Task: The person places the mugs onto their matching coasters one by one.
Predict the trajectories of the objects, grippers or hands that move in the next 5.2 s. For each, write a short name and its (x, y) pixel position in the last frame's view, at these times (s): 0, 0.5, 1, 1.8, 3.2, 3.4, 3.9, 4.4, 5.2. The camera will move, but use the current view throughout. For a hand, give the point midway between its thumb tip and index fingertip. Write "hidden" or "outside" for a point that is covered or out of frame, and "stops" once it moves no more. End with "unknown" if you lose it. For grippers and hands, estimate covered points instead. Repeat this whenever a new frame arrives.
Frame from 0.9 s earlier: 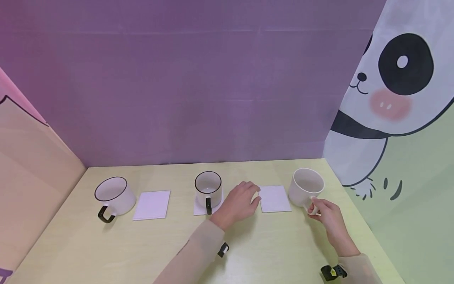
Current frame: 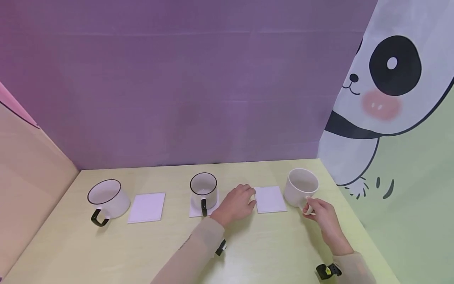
plain white ceramic mug: (301, 188) (301, 188) (301, 188) (301, 188) (302, 182) (302, 182) (298, 182) (295, 183) (287, 184)
right hand: (298, 200) (297, 201) (298, 200) (297, 201) (298, 195) (297, 194) (293, 194) (290, 195) (283, 195)

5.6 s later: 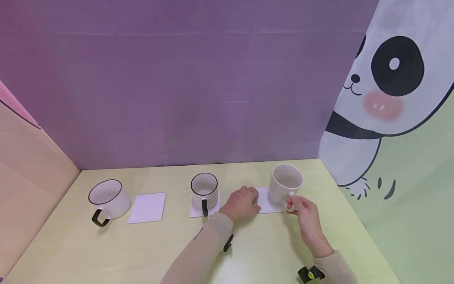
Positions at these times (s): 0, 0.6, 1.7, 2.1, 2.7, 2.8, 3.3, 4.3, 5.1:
plain white ceramic mug: (285, 185) (281, 184) (275, 185) stops
right hand: (281, 196) (277, 196) (270, 195) stops

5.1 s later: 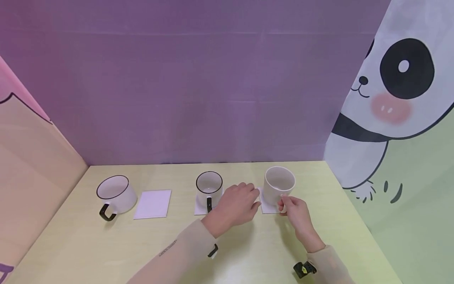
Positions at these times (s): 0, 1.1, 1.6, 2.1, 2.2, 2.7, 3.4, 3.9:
left hand: (248, 200) (230, 199) (217, 195) (203, 192) (200, 191) (184, 185) (170, 184) (157, 185)

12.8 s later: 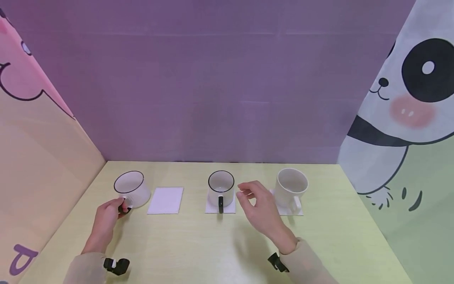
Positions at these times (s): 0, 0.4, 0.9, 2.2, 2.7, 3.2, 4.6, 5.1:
right hand: (231, 190) (225, 190) (217, 190) (199, 187) (191, 186) (185, 184) (172, 180) (170, 179)

